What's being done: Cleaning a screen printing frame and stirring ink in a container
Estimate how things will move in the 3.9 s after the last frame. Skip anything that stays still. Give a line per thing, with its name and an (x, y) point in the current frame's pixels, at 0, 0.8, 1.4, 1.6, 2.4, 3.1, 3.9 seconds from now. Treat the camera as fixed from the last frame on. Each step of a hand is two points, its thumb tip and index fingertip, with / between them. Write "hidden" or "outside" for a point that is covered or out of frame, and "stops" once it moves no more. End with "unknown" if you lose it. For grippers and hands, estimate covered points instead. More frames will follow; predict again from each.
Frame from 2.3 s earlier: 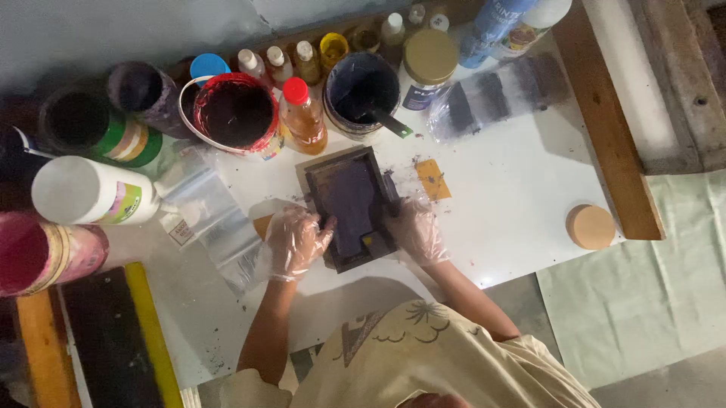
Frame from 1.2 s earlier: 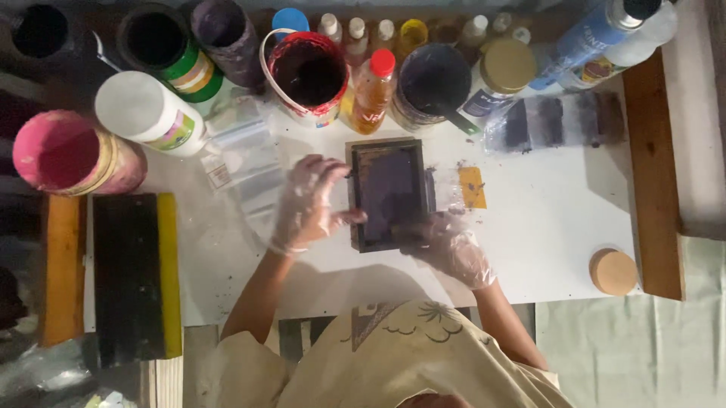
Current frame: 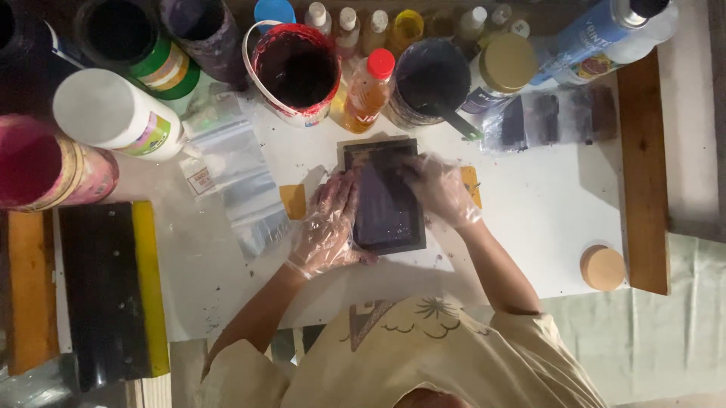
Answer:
small ink-covered squeegee: (395, 165) (387, 228) (395, 214) (389, 222) (385, 213) (390, 190) (393, 166)
left hand: (381, 252)/(360, 182) (356, 205)/(365, 179) (371, 267)/(357, 182) (372, 266)/(357, 184) (373, 265)/(356, 184) (375, 251)/(360, 183) (356, 208)/(362, 181)
right hand: (401, 177)/(400, 163) (401, 250)/(391, 233) (399, 227)/(394, 213) (395, 233)/(389, 223) (391, 223)/(389, 209) (383, 206)/(394, 196) (397, 181)/(400, 168)

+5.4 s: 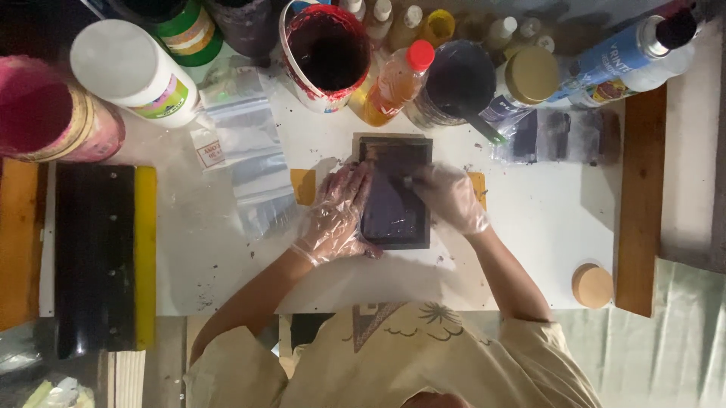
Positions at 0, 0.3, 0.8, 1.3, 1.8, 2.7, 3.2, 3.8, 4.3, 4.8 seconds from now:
small ink-covered squeegee: (400, 178) (392, 175) (399, 218) (396, 175) (403, 214) (404, 219) (408, 165) (401, 222) (399, 188) (393, 181)
left hand: (378, 226)/(377, 171) (371, 200)/(385, 168) (371, 199)/(379, 168) (372, 198)/(385, 168) (381, 249)/(374, 173) (373, 204)/(383, 171) (376, 245)/(376, 173) (388, 239)/(376, 173) (375, 211)/(380, 175) (366, 200)/(386, 178)
right hand: (405, 189)/(405, 172) (406, 193)/(415, 184) (406, 236)/(405, 225) (413, 196)/(415, 183) (409, 232)/(407, 223) (417, 239)/(409, 224) (409, 179)/(419, 173) (401, 233)/(407, 222) (405, 190)/(410, 184) (395, 201)/(400, 198)

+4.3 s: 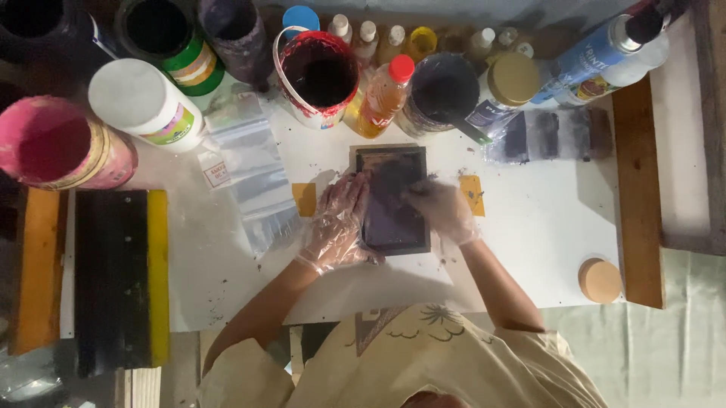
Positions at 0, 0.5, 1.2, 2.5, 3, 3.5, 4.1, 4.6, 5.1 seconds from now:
small ink-covered squeegee: (396, 193) (390, 187) (395, 170) (389, 192) (399, 226) (393, 176) (397, 227) (401, 179) (407, 201)
left hand: (373, 214)/(375, 180) (363, 203)/(380, 181) (370, 206)/(377, 179) (377, 244)/(372, 179) (377, 265)/(366, 184) (366, 207)/(379, 181) (377, 263)/(368, 184) (377, 261)/(370, 184) (375, 221)/(379, 179)
right hand: (402, 194)/(407, 189) (394, 206)/(398, 203) (400, 183)/(397, 171) (418, 198)/(422, 195) (415, 243)/(408, 229) (397, 195)/(400, 186) (411, 243)/(406, 226) (408, 193)/(408, 181) (415, 218)/(410, 206)

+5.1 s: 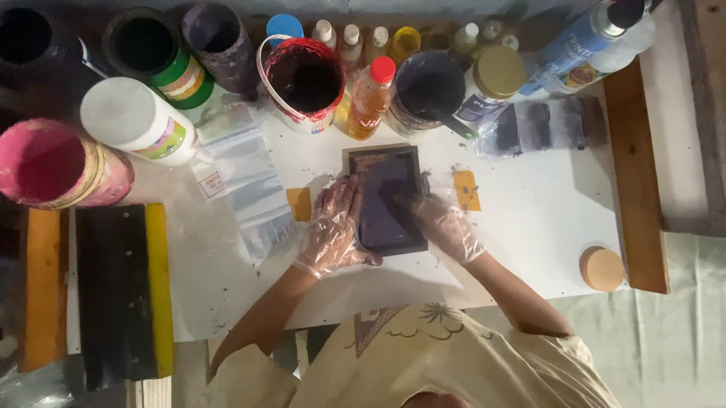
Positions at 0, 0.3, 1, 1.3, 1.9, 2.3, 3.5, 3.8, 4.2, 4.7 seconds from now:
small ink-covered squeegee: (400, 202) (402, 223) (381, 221) (376, 189) (388, 235) (382, 187) (385, 214) (399, 244) (401, 264) (398, 282)
left hand: (368, 224)/(368, 182) (379, 262)/(361, 184) (371, 251)/(360, 188) (361, 213)/(367, 186) (363, 215)/(366, 185) (366, 258)/(361, 188) (369, 249)/(364, 188) (370, 253)/(360, 188) (374, 264)/(358, 189) (380, 261)/(359, 180)
right hand: (409, 218)/(404, 206) (419, 248)/(417, 234) (386, 214)/(389, 208) (385, 180)/(392, 178) (399, 248)/(394, 232) (388, 187)/(386, 177) (392, 221)/(391, 212) (403, 255)/(395, 240) (392, 268)/(390, 254) (409, 239)/(415, 228)

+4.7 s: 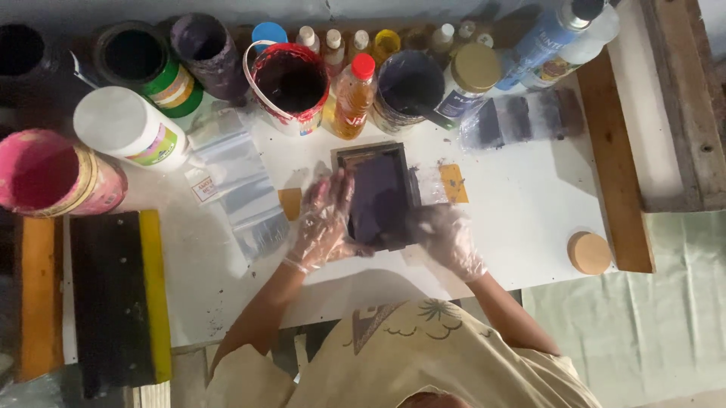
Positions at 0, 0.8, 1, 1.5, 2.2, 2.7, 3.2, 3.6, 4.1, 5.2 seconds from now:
small dark screen printing frame: (375, 198) (377, 199) (377, 199) (376, 198) (381, 199) (418, 189) (396, 194) (337, 193) stops
left hand: (375, 252)/(350, 173) (337, 219)/(331, 200) (330, 226)/(327, 199) (333, 226)/(329, 197) (332, 225)/(329, 197) (333, 223)/(327, 201) (315, 195)/(302, 198) (319, 206)/(294, 209) (316, 202)/(296, 205) (317, 224)/(289, 187)
right hand: (402, 229)/(406, 218) (404, 216)/(414, 226) (406, 214)/(412, 224) (405, 214)/(413, 222) (417, 216)/(422, 222) (436, 211)/(444, 216) (421, 217)/(428, 215) (364, 215)/(377, 214) (360, 215)/(375, 219) (366, 227)/(372, 210)

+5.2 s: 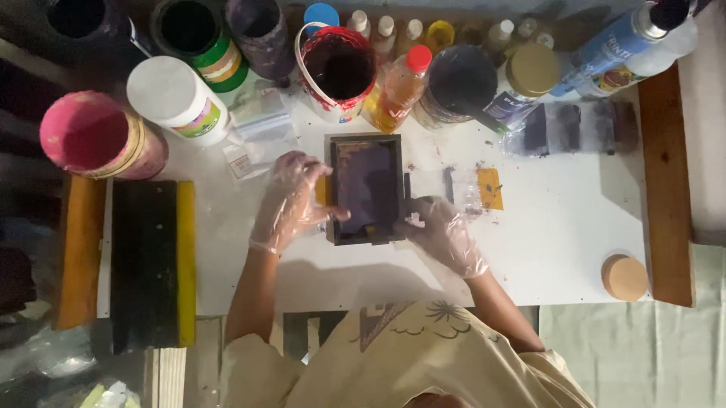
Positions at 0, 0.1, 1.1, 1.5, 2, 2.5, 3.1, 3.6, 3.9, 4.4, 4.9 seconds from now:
small ink-covered squeegee: (381, 233) (381, 233) (381, 172) (383, 177) (389, 232) (366, 217) (373, 173) (369, 213) (377, 172) (374, 212) (372, 157)
left hand: (350, 216)/(326, 174) (343, 234)/(331, 162) (347, 247)/(340, 169) (342, 221)/(345, 169) (330, 199)/(346, 167) (345, 232)/(342, 171) (329, 198)/(344, 168) (326, 202)/(343, 168) (338, 208)/(343, 167) (325, 193)/(346, 166) (343, 225)/(342, 169)
right hand: (398, 224)/(406, 207) (383, 240)/(397, 223) (385, 183)/(386, 172) (393, 190)/(399, 188) (388, 241)/(396, 242) (361, 222)/(367, 220) (373, 174)/(377, 167) (374, 220)/(378, 215) (374, 179)/(383, 173) (383, 221)/(388, 224) (371, 166)/(380, 163)

